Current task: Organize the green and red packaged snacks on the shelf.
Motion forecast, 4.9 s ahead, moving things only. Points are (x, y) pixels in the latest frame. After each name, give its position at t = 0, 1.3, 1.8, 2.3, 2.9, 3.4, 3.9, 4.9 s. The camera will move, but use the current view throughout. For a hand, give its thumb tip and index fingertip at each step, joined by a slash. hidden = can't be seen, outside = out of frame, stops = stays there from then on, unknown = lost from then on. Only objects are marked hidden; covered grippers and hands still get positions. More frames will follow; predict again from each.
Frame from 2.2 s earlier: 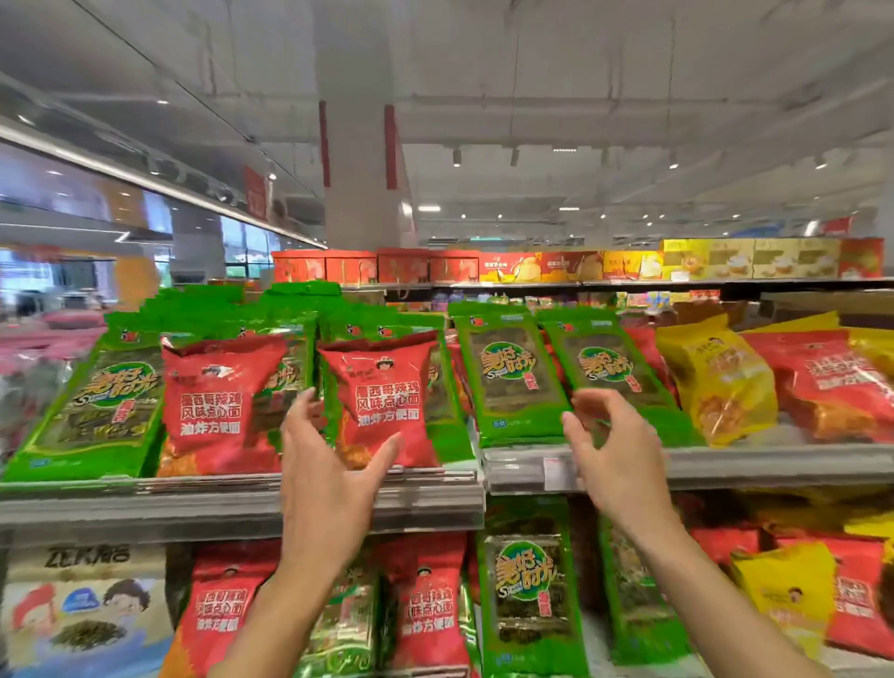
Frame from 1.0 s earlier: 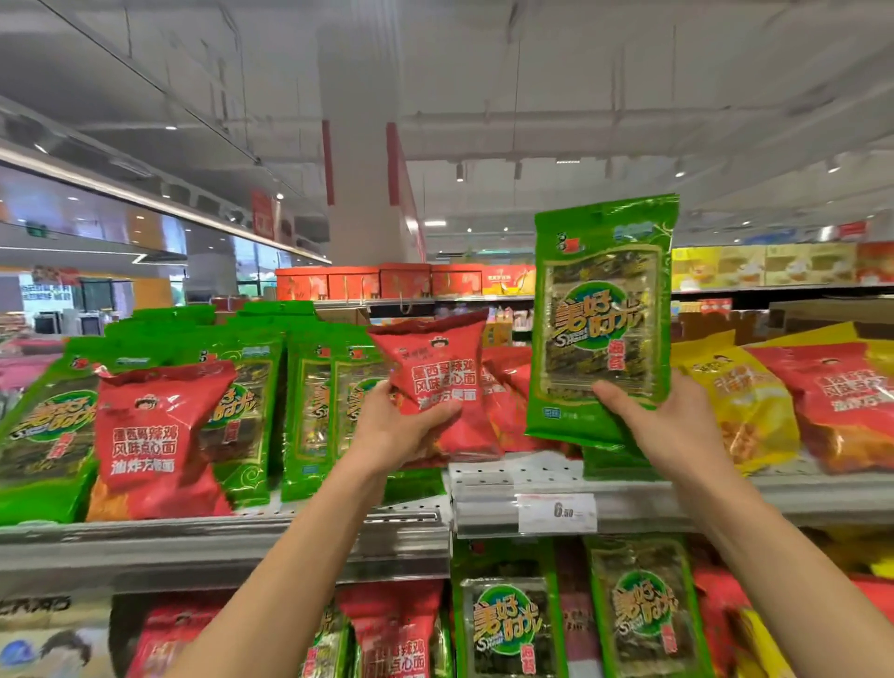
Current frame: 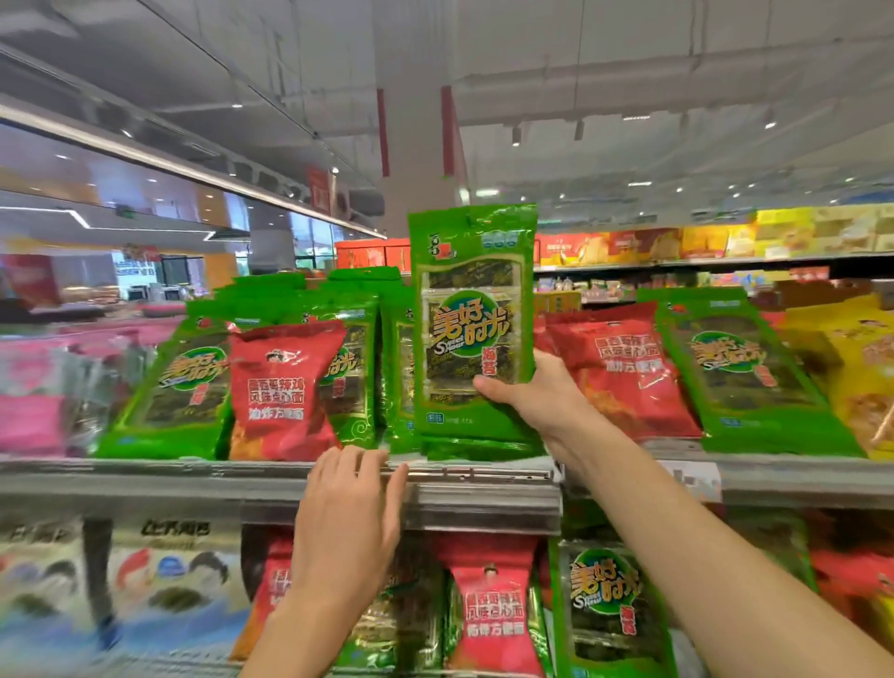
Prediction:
green seaweed pack: (472, 324) (470, 381) stops
green seaweed pack: (733, 370) (748, 366) (779, 287) (594, 277) (335, 318) (279, 381) (274, 395) hidden
red noodle snack bag: (284, 391) (284, 391) (284, 391) (284, 391) (179, 332) (115, 356) (368, 328) (757, 360)
left hand: (401, 469)/(384, 466) (591, 474)/(583, 464) (559, 467)/(551, 461) (288, 403)/(209, 373) (196, 359)/(181, 345) (127, 382)/(113, 360) (382, 362)/(357, 334) (780, 382)/(708, 338)
right hand: (474, 387)/(481, 363) (732, 394)/(796, 401) (751, 340)/(774, 332) (604, 341)/(627, 315) (368, 374)/(382, 369) (304, 421)/(367, 405) (593, 378)/(596, 383) outside

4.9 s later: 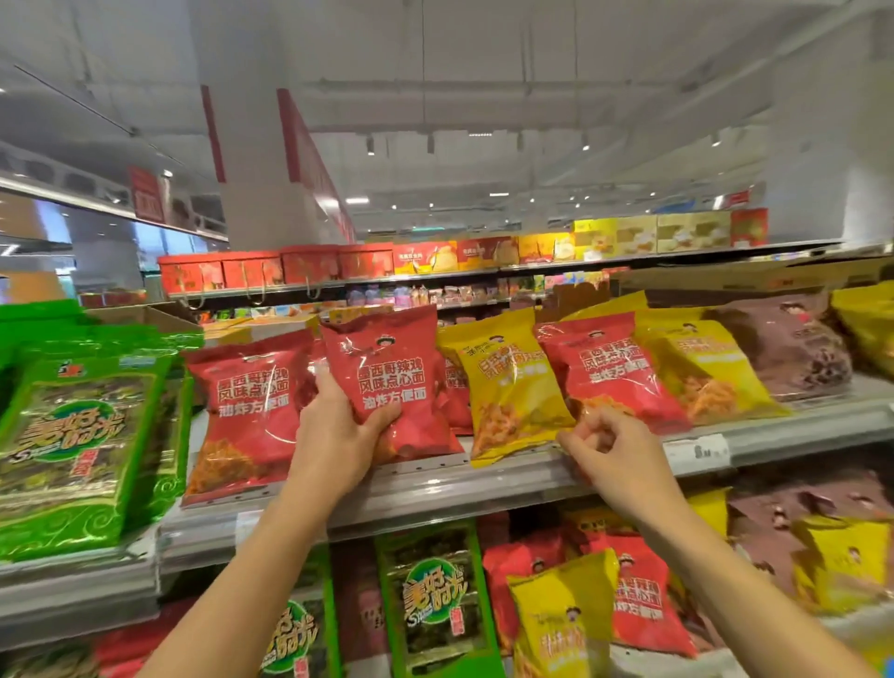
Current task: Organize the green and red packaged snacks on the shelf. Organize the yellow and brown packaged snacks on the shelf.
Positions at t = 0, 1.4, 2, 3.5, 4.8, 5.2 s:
yellow noodle snack bag: (506, 384) (521, 347) (602, 359) stops
red noodle snack bag: (612, 370) (659, 316) (725, 325) (498, 394) stops
brown chocolate ring snack bag: (782, 343) (782, 343) (782, 343) (782, 343) (778, 353) (809, 325)
yellow noodle snack bag: (869, 322) (869, 322) (869, 322) (869, 322) (892, 334) outside
left hand: (398, 406)/(348, 367) (569, 362)/(536, 353) (644, 379)/(628, 393) (678, 390)/(673, 388) (856, 353)/(772, 336) outside/(818, 314)
right hand: (559, 436)/(574, 449) (652, 341)/(671, 316) (711, 356)/(725, 325) (730, 382)/(727, 382) outside outside

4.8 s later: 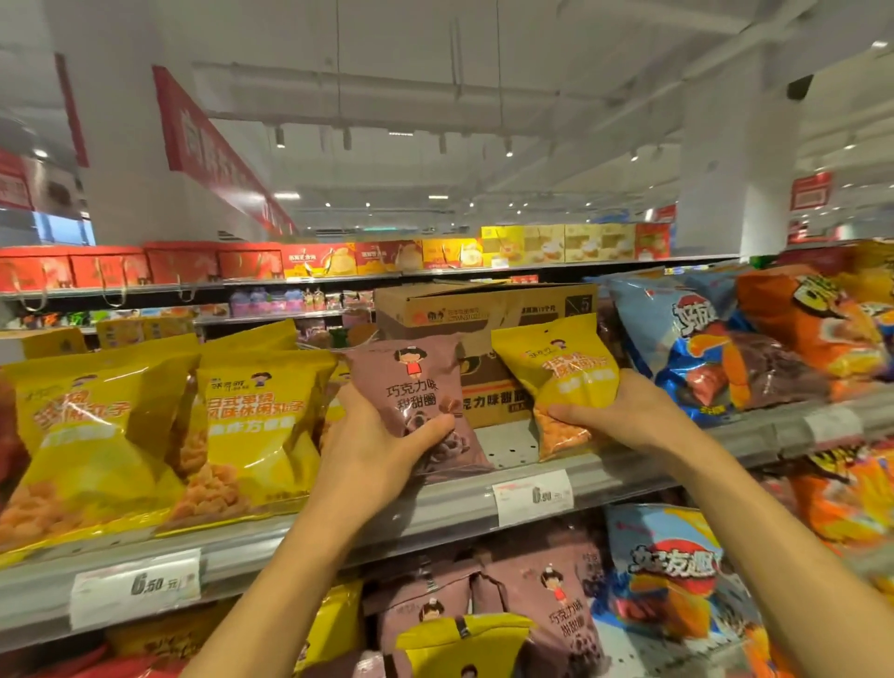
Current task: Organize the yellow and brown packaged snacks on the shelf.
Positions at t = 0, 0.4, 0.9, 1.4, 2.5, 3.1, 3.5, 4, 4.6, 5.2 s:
brown chocolate ring snack bag: (416, 405) (448, 371) (576, 377) (586, 379) (586, 379) (600, 378) (595, 364) (675, 349) (688, 355) (700, 361)
yellow noodle snack bag: (562, 380) (598, 345) (719, 345) (416, 363) (382, 395) stops
blue potato chip bag: (677, 343) (677, 343) (677, 343) (677, 343) (677, 343) (673, 348) (676, 339) (806, 312) (737, 292) (563, 363)
left hand: (450, 416)/(382, 386) (498, 396)/(428, 360) (620, 401)/(550, 370) (320, 483)/(304, 502) (586, 395)/(527, 362) (643, 382)/(611, 379) (636, 376)/(589, 355) (724, 365)/(639, 346) (630, 404)/(591, 418) (554, 463)/(535, 459)
right hand: (546, 413)/(576, 402) (575, 381)/(614, 352) (685, 380)/(700, 350) (382, 404)/(450, 370) (668, 347)/(678, 342) (697, 374)/(680, 366) (693, 368)/(674, 351) (813, 341)/(795, 310) (752, 335)/(727, 288) (558, 401)/(584, 368)

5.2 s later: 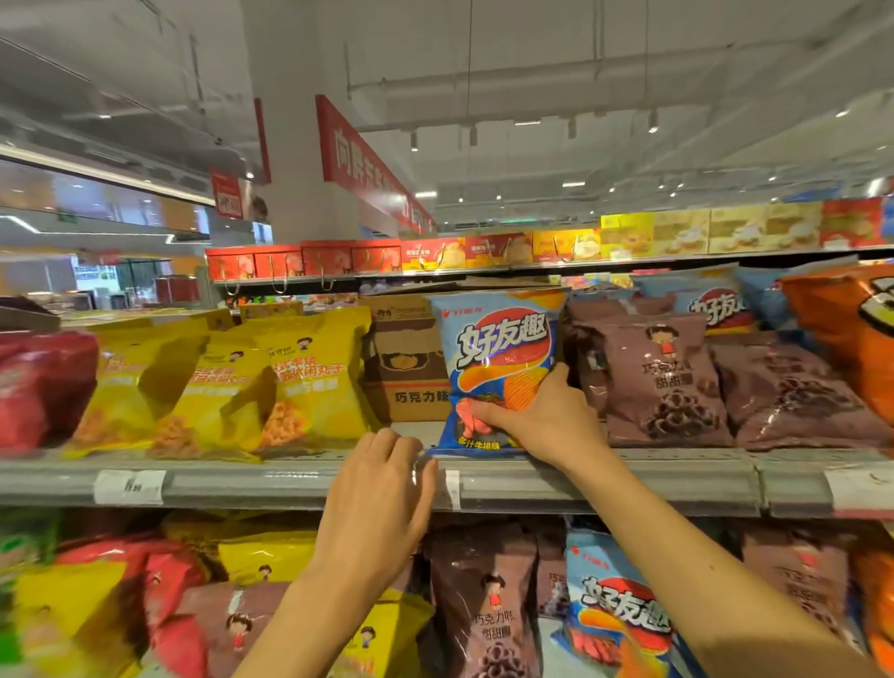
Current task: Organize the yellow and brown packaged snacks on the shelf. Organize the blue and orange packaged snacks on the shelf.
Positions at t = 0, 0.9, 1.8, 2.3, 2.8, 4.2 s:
brown chocolate ring snack bag: (664, 380) (664, 380) (664, 380) (664, 380) (664, 380) (643, 381)
brown chocolate ring snack bag: (796, 396) (796, 396) (791, 386) (782, 386) (780, 385) (795, 392)
orange potato stick bag: (855, 335) (855, 335) outside outside outside outside
left hand: (433, 463)/(423, 456) (837, 411)/(822, 399) (832, 383)/(726, 358) (826, 385)/(740, 362) (822, 389)/(740, 362) (541, 407)/(470, 366)
right hand: (460, 404)/(535, 375) outside/(893, 381) outside outside outside (615, 411)/(672, 375)

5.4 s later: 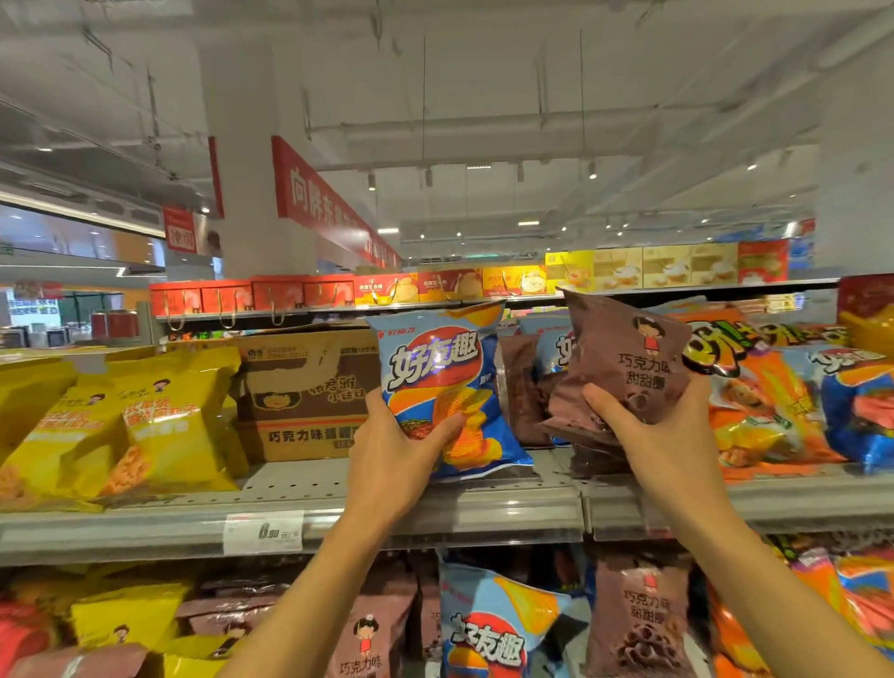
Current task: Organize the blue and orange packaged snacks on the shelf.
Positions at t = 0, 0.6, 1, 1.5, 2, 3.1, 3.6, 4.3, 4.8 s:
brown chocolate ring snack bag: (622, 370) (658, 388) (547, 375) (335, 406) hidden (330, 427) stops
blue potato chip bag: (444, 391) (488, 381) (363, 352) (140, 399) (283, 388) (558, 359) (611, 391) (614, 400) (614, 400)
brown chocolate ring snack bag: (620, 421) (620, 421) (620, 421) (620, 421) (620, 421) (770, 350) (782, 385) (485, 391) (481, 409)
left hand: (459, 416)/(403, 391) (506, 397)/(445, 383) (387, 376)/(320, 364) (170, 429)/(79, 415) (311, 419)/(237, 394) (583, 381)/(521, 357) (660, 414)/(572, 400) (450, 516)/(425, 485) (463, 487)/(440, 467)
right hand: (587, 390)/(654, 360) (627, 401)/(683, 373) (520, 396)/(580, 359) (287, 449)/(377, 402) (523, 401)/(562, 381) (723, 381)/(803, 357) (739, 423)/(822, 390) (450, 422)/(522, 390) (480, 451)/(534, 388)

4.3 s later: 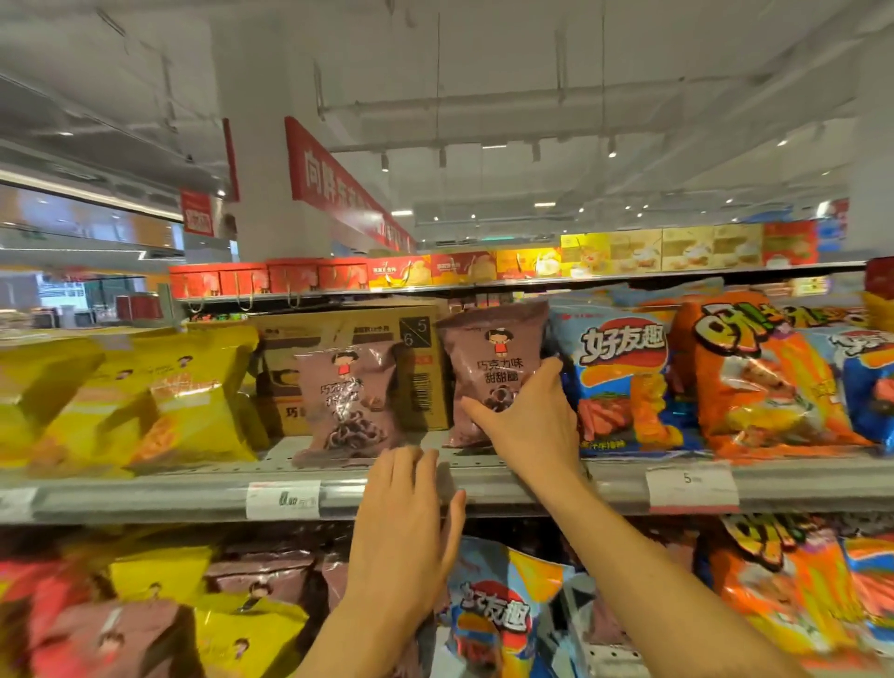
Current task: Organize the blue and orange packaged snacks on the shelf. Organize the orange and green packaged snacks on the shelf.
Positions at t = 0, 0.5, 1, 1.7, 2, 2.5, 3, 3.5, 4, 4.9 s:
orange potato stick bag: (761, 375) (761, 375) (761, 375) (817, 364) (864, 355) outside outside stops
blue potato chip bag: (863, 380) (863, 380) (863, 380) (892, 387) outside outside outside (747, 361) (768, 374) (768, 374)
left hand: (460, 488)/(436, 459) (473, 461)/(451, 442) (782, 416)/(758, 390) (808, 383)/(741, 374) (818, 380)/(730, 363) outside/(805, 362) (854, 379)/(842, 429) (786, 480)/(737, 458) (859, 438)/(820, 417) outside
right hand: (461, 400)/(532, 369) (490, 427)/(545, 368) outside outside outside outside outside (746, 388)/(744, 365) (858, 403)/(840, 367) outside

